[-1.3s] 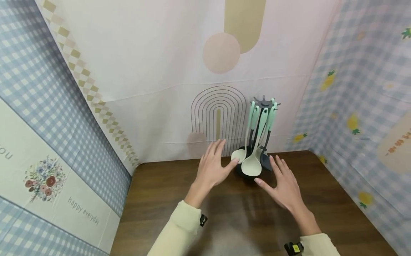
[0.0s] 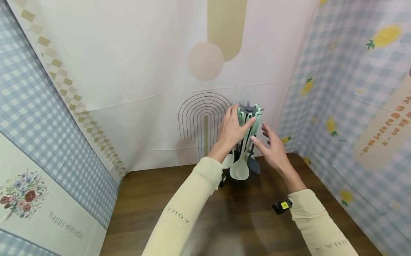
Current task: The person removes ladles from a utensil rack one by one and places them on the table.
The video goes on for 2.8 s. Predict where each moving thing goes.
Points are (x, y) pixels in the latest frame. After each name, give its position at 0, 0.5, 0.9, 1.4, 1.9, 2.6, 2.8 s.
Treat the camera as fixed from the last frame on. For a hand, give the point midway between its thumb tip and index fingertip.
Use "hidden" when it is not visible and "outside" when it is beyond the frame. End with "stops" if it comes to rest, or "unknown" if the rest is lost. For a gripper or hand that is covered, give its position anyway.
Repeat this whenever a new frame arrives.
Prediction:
left hand: (247, 110) (245, 109) (240, 108) (236, 108) (250, 109) (246, 109) (244, 108)
right hand: (259, 129) (257, 132) (261, 131) (256, 132) (253, 133) (250, 137) (250, 138)

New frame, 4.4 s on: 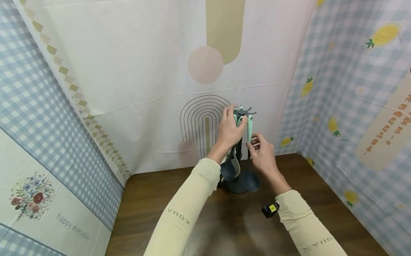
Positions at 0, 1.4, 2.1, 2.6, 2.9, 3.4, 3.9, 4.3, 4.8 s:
dark ladle with mint handle: (249, 155) (255, 155) (263, 167) (267, 179) (268, 186) (269, 198) (267, 204) (269, 209) (271, 213)
right hand: (249, 140) (257, 139) (264, 152) (267, 164) (267, 170) (267, 183) (265, 189) (266, 194) (267, 200)

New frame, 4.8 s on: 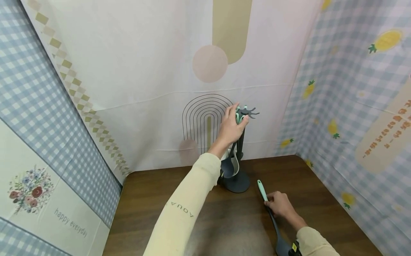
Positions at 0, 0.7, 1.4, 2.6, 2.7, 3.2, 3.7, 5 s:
right hand: (266, 200) (267, 205) (268, 207) (262, 175) (261, 174) (259, 172) unknown

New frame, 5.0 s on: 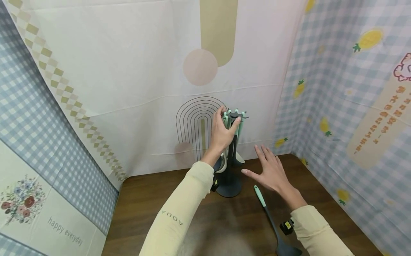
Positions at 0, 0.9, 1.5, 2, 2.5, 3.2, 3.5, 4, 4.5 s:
white ladle with mint handle: (238, 146) (238, 146) (240, 146) (239, 146) (243, 148) (245, 148) (246, 149) (249, 152) (248, 158)
right hand: (251, 157) (245, 144) (243, 133) (240, 137) (242, 137) (245, 136) (247, 136) (251, 139) (249, 145)

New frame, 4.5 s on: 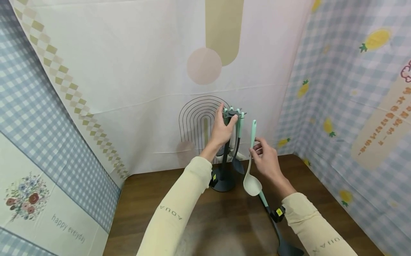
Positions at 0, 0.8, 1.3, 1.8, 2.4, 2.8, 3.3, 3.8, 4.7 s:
white ladle with mint handle: (250, 158) (253, 166) (252, 172) (253, 179) (253, 187) (253, 193) (253, 200) (253, 204) (254, 209)
right hand: (252, 144) (254, 152) (252, 158) (252, 164) (252, 172) (252, 178) (251, 185) (251, 189) (251, 193)

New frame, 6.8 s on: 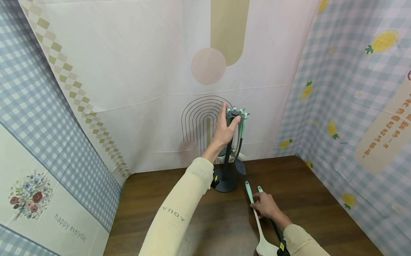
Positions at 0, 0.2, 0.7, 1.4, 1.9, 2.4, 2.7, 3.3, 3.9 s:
right hand: (252, 201) (253, 202) (253, 204) (253, 207) (253, 207) (251, 201) (249, 191) (248, 179) (248, 172)

